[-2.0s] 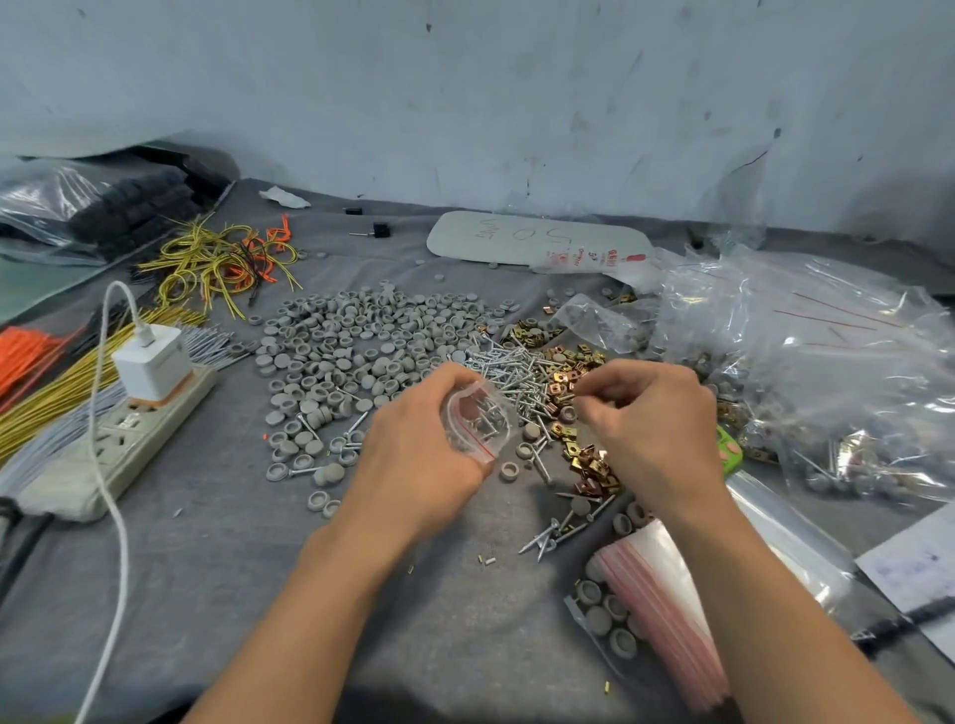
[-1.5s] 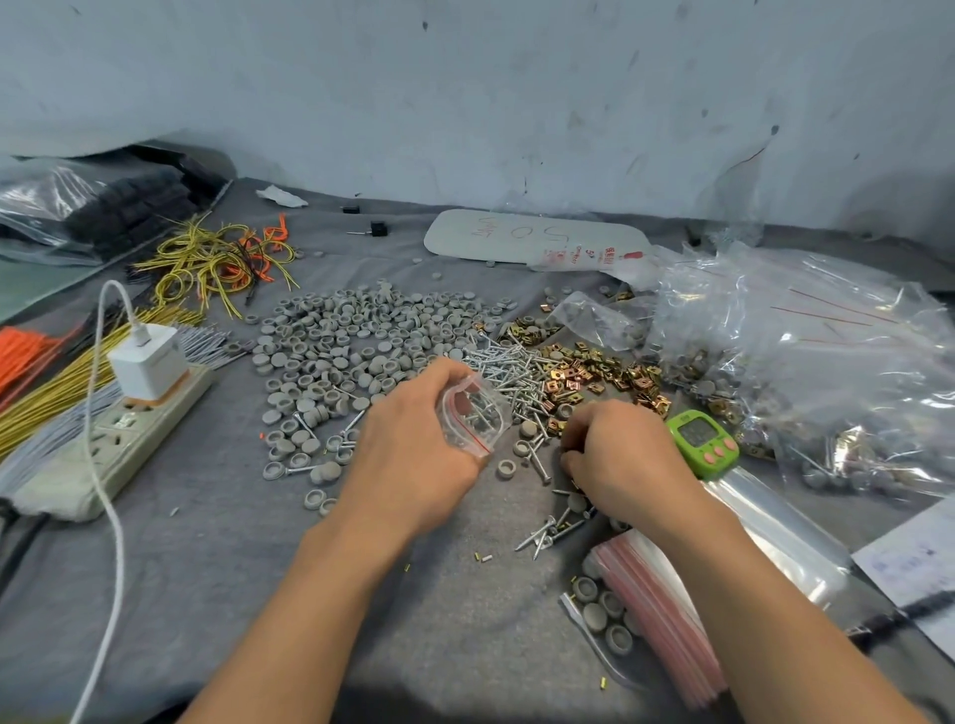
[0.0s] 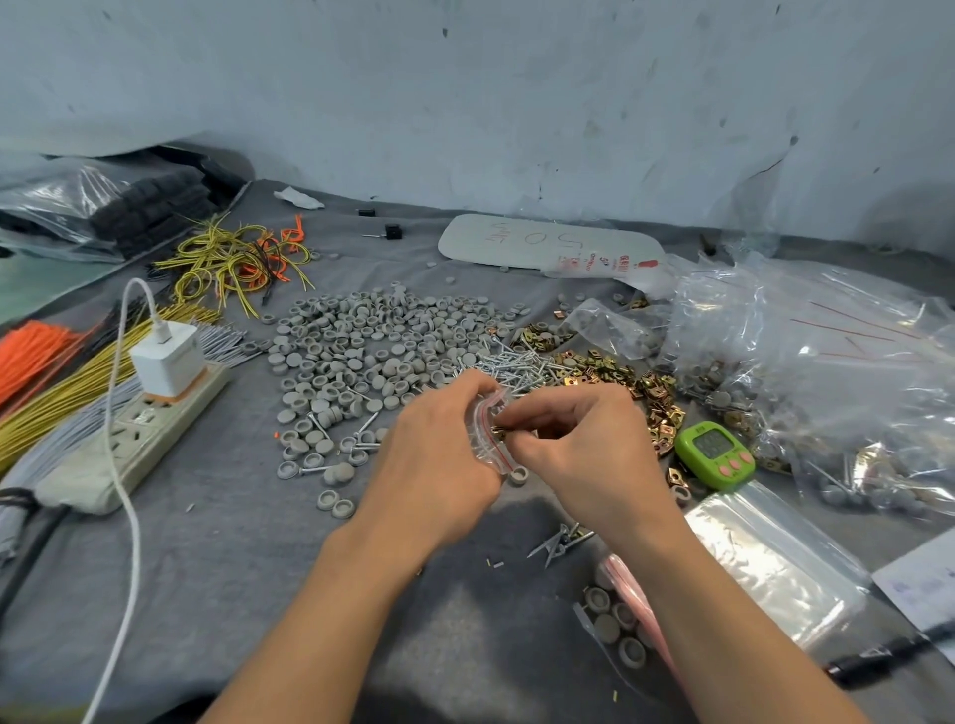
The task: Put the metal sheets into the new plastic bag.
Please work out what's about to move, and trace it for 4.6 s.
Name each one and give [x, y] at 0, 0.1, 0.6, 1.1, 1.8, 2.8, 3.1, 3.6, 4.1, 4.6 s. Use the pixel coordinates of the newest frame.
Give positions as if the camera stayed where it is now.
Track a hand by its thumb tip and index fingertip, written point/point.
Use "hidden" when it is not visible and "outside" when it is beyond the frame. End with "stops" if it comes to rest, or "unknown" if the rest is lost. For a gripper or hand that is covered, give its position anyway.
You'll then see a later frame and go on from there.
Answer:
small clear zip bag with red stripe, holding hardware: [486, 433] [488, 433] [488, 433] [485, 421] [497, 431] [492, 426] [495, 428] [497, 431] [497, 433] [487, 412]
left hand: [502, 456]/[504, 402] [504, 456]/[505, 403] [507, 458]/[506, 400] [517, 443]/[493, 395] [519, 465]/[508, 404] [530, 451]/[502, 403] [522, 457]/[501, 401] [520, 463]/[503, 402] [523, 463]/[507, 404] [519, 471]/[507, 379]
right hand: [510, 439]/[491, 417] [510, 441]/[486, 412] [507, 432]/[502, 415] [613, 404]/[603, 395] [592, 446]/[586, 456] [578, 432]/[570, 432] [575, 469]/[578, 475] [582, 475]/[586, 481] [510, 430]/[504, 420] [470, 447]/[466, 430]

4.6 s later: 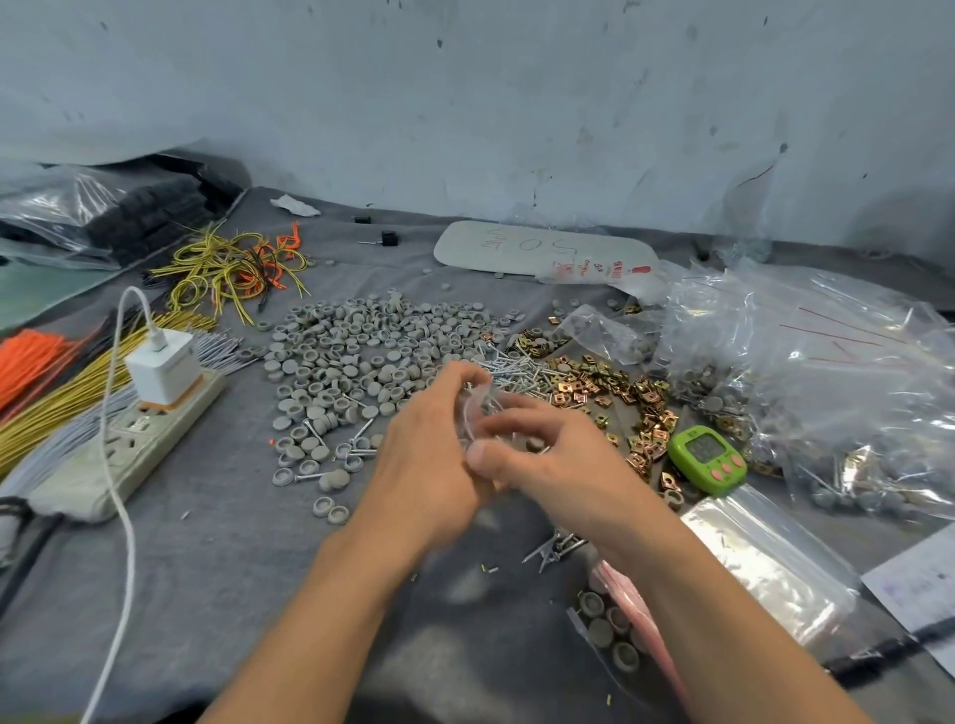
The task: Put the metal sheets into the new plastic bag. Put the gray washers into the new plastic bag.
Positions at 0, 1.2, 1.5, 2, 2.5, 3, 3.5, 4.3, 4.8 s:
small clear zip bag with red stripe, holding hardware: [480, 418] [561, 441] [556, 431] [520, 438] [509, 435] [499, 432] [493, 451] stops
left hand: [513, 476]/[501, 385] [519, 524]/[549, 437] [504, 520]/[531, 440] [514, 424]/[510, 388] [459, 375]/[464, 374] [451, 380]/[461, 379] [498, 411]/[492, 399] stops
right hand: [464, 453]/[460, 436] [593, 391]/[579, 384] [598, 389]/[590, 378] [536, 397]/[517, 372] [547, 385]/[549, 387] [544, 390]/[545, 397] [508, 402]/[506, 406] [514, 420]/[511, 408] [512, 418]/[514, 411]

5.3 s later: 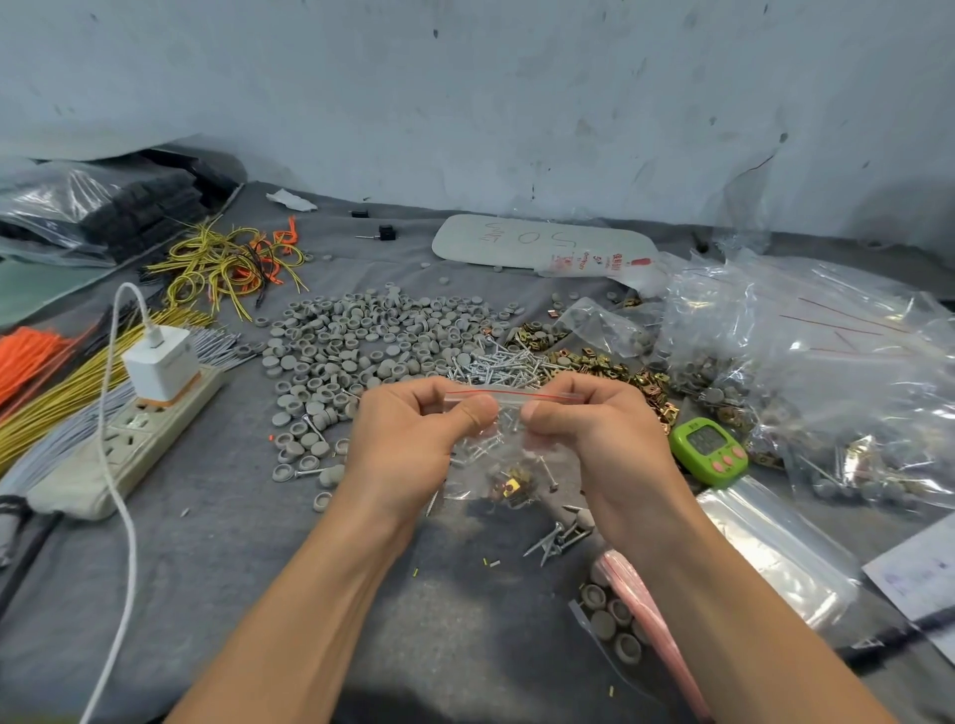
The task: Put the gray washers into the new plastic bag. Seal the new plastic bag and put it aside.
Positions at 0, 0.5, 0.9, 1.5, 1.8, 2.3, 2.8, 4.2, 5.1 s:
small clear zip bag with red stripe, holding hardware: [501, 448] [502, 436] [501, 435] [520, 360] [525, 371] [540, 376] [640, 368] hidden hidden
left hand: [494, 406]/[494, 406] [463, 375]/[487, 382] [455, 367]/[484, 376] [503, 440]/[493, 406] [507, 427]/[507, 422] [524, 435]/[529, 420] [619, 388]/[629, 408] [761, 660]/[755, 547] [661, 600]/[648, 551]
right hand: [514, 419]/[525, 422] [527, 395]/[531, 399] [530, 383]/[532, 393] [515, 405]/[511, 408] [512, 425]/[512, 421] [542, 415]/[534, 404] [633, 391]/[625, 417] [827, 452]/[789, 428] [691, 617]/[660, 514]

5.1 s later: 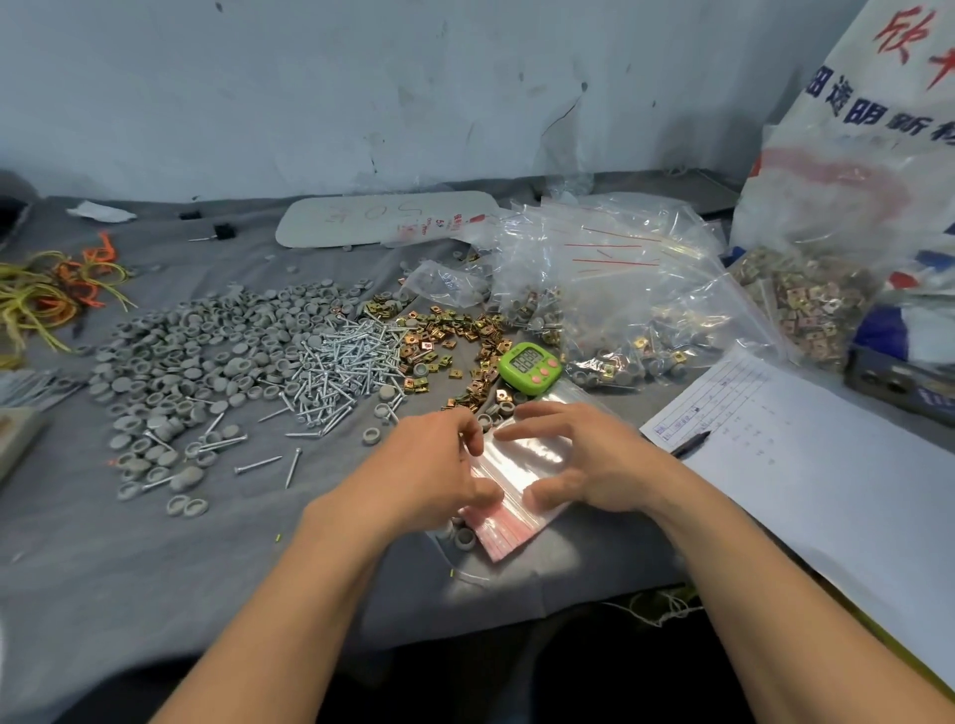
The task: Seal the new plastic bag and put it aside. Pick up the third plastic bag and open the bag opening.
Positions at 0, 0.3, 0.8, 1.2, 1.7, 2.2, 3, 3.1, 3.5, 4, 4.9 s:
small clear zip bag with red stripe: [525, 470] [525, 470] [517, 483] [505, 467] [455, 375] [282, 352] [168, 330] [173, 335] [258, 357] [249, 369] [185, 331]
left hand: [496, 496]/[480, 461] [493, 511]/[478, 472] [494, 521]/[476, 454] [489, 514]/[490, 469] [485, 509]/[487, 477] [337, 355]/[343, 353] [285, 354]/[278, 372] [282, 370]/[285, 382] [317, 382]/[314, 375] [331, 404]/[314, 406] [260, 381]/[253, 377]
right hand: [518, 501]/[490, 430] [521, 484]/[492, 439] [514, 486]/[489, 444] [501, 473]/[516, 476] [502, 352]/[487, 362] [366, 352]/[349, 371] [306, 407]/[232, 369] [314, 411]/[245, 375] [325, 381]/[307, 381] [316, 386]/[311, 414] [281, 411]/[273, 398]

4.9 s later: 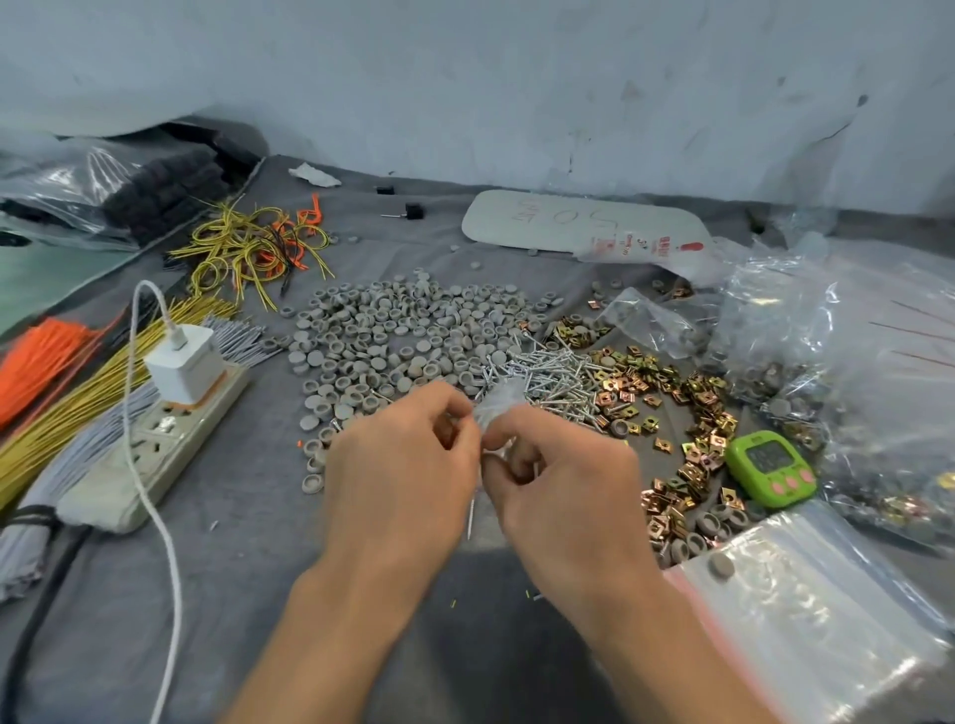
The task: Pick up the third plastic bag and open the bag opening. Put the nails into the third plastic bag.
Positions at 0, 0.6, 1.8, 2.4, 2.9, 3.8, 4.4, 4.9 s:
small clear zip bag with red stripe: [495, 406] [493, 378] [411, 370] [442, 425] [453, 427] [473, 443] [413, 394] [485, 432]
left hand: [474, 417]/[470, 413] [517, 464]/[533, 440] [476, 501]/[557, 383] [439, 462]/[440, 368] [448, 452]/[441, 384] [482, 471]/[499, 408] [463, 393]/[423, 347] [505, 453]/[496, 393]
right hand: [487, 457]/[488, 445] [500, 446]/[491, 408] [510, 421]/[468, 408] [565, 429]/[578, 359] [571, 428]/[561, 424] [490, 456]/[462, 463] [553, 477]/[550, 482] [540, 425]/[532, 415]

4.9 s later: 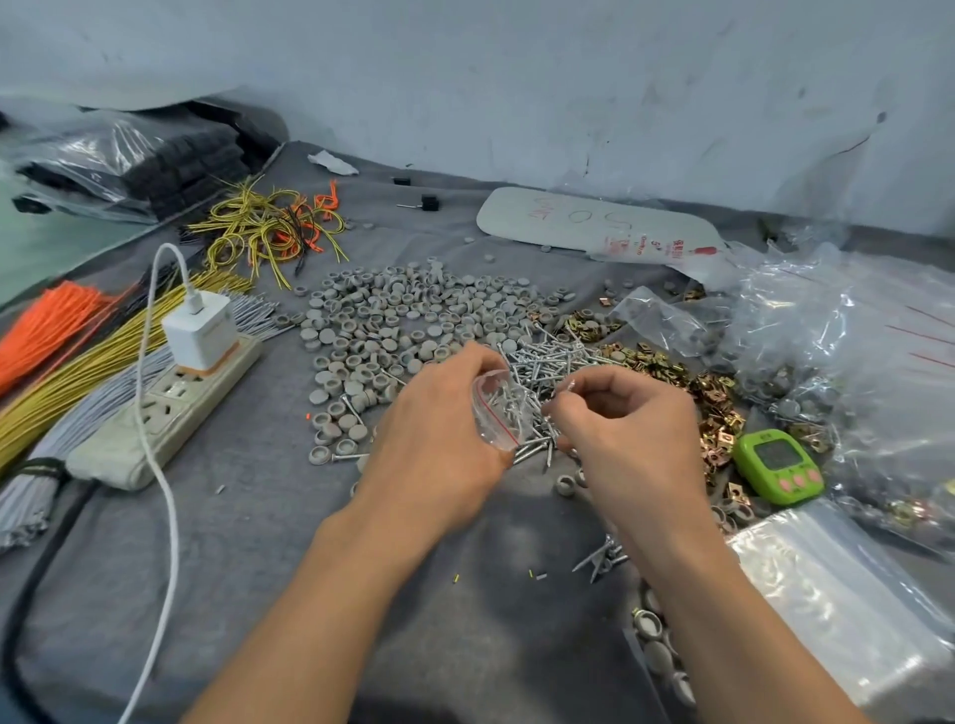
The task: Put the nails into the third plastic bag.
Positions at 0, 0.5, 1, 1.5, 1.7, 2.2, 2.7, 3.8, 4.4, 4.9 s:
small clear zip bag with red stripe: [497, 411] [504, 399] [447, 356] [498, 398] [503, 400] [498, 405] [521, 411] [459, 398] [480, 415] [485, 410]
silver nail: [564, 388] [528, 384] hidden hidden hidden hidden hidden hidden hidden hidden
silver nail: hidden hidden hidden hidden hidden hidden hidden [559, 426] [495, 419] [496, 401]
left hand: [516, 434]/[510, 372] [530, 427]/[515, 372] [497, 360]/[448, 317] [494, 410]/[494, 364] [499, 414]/[500, 366] [504, 416]/[497, 372] [537, 455]/[550, 398] [498, 433]/[465, 368] [502, 444]/[492, 388] [505, 432]/[496, 388]
right hand: [553, 405]/[545, 395] [546, 374]/[531, 374] [569, 447]/[561, 436] [577, 397]/[568, 399] [567, 422]/[557, 413] [570, 382]/[564, 379] [500, 425]/[499, 453] [561, 431]/[550, 424] [490, 417]/[488, 401] [514, 403]/[495, 386]

